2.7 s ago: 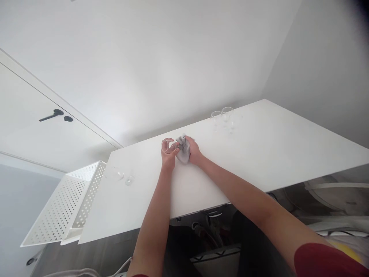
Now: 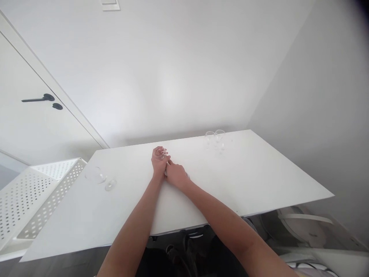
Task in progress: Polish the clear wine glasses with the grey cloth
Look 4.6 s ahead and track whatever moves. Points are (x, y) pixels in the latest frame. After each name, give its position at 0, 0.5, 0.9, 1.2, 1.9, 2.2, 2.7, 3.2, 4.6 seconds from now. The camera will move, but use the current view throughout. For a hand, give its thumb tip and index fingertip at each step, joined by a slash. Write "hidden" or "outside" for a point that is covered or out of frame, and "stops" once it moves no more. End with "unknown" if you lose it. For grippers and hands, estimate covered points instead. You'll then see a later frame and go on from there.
clear wine glass: (161, 155) (168, 154) (206, 150) (211, 149) (213, 146) stops
clear wine glass: (99, 177) (99, 177) (99, 177) (99, 177) (99, 177) (99, 177) (99, 177) (99, 177) (114, 176)
left hand: (170, 157)/(162, 148) (173, 156)/(162, 144) (166, 152)/(164, 145) (165, 152)/(167, 158) (160, 152)/(159, 166) (163, 153)/(161, 167) (182, 173)/(169, 173) (184, 175)/(170, 175) (106, 178)/(116, 173)
right hand: (167, 175)/(166, 168) (170, 176)/(167, 166) (205, 173)/(201, 164) (208, 172)/(208, 163) (209, 167)/(209, 160) (209, 167)/(209, 159) (209, 167)/(209, 160) (208, 168)/(208, 166) (205, 168)/(207, 170)

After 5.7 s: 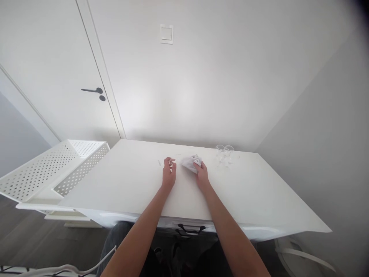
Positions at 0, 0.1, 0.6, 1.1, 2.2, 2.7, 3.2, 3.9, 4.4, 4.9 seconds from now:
grey cloth: (191, 163) (191, 165) (190, 165) (184, 174) (184, 172) (187, 170) (188, 171) (190, 171) stops
clear wine glass: (171, 164) (172, 164) (177, 163) (180, 168) stops
left hand: (174, 163)/(172, 159) (174, 163)/(173, 158) (175, 163)/(175, 158) (179, 166)/(182, 161) (181, 166)/(183, 162) (182, 167)/(184, 163) (182, 167)/(184, 164) (182, 168)/(183, 163) (180, 166)/(181, 163) (180, 165)/(181, 164)
right hand: (195, 163)/(196, 160) (191, 166)/(191, 165) (190, 171)/(198, 172) (183, 179)/(189, 159) (181, 179)/(184, 160) (186, 178)/(187, 159) (187, 178)/(188, 159) (190, 177)/(188, 161) stops

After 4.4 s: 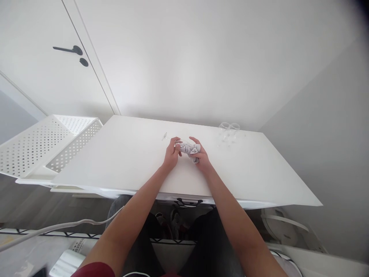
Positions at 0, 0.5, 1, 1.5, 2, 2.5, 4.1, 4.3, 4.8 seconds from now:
grey cloth: (191, 149) (191, 148) (191, 149) (207, 148) (207, 142) (193, 147) (195, 155) (190, 151) (189, 147)
clear wine glass: (181, 145) (181, 144) (182, 146) (192, 144) (182, 137) (177, 138) (192, 150) (190, 145) (188, 143)
left hand: (179, 144)/(180, 141) (179, 143)/(180, 142) (183, 144)/(182, 142) (176, 140)/(180, 142) (185, 147)/(184, 144) (184, 146)/(178, 145) (190, 161)/(186, 159) (192, 163)/(190, 156) unknown
right hand: (191, 155)/(190, 138) (190, 155)/(191, 138) (190, 151)/(190, 140) (205, 143)/(207, 140) (214, 141)/(211, 139) (200, 147)/(199, 139) (193, 153)/(190, 146) (186, 151)/(193, 140) (188, 141)/(186, 140)

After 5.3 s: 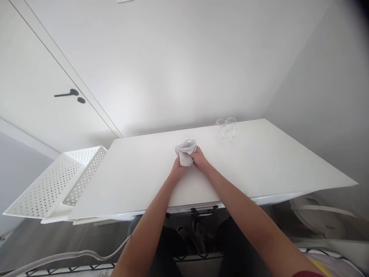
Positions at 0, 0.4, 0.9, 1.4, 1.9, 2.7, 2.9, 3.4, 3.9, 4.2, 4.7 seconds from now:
grey cloth: (186, 153) (195, 147) (186, 164) (186, 153) (183, 159) (188, 161) (188, 152) (189, 152) (190, 148) (190, 153) (192, 157)
clear wine glass: (186, 148) (185, 147) (177, 154) (178, 154) (173, 152) (174, 154) (173, 151) (176, 151) stops
left hand: (190, 161)/(190, 152) (182, 159)/(178, 151) (181, 153)/(181, 149) (187, 156)/(179, 146) (176, 151)/(174, 145) (177, 151)/(176, 146) (172, 150)/(171, 146) (184, 153)/(174, 147) (184, 156)/(174, 147) stops
right hand: (184, 153)/(184, 147) (194, 144)/(193, 143) (182, 164)/(181, 161) (186, 157)/(184, 154) (182, 160)/(180, 157) (184, 161)/(182, 158) (188, 148)/(188, 148) (190, 143)/(188, 146) (195, 142)/(189, 142) (189, 145)/(189, 149) (189, 146)/(190, 152)

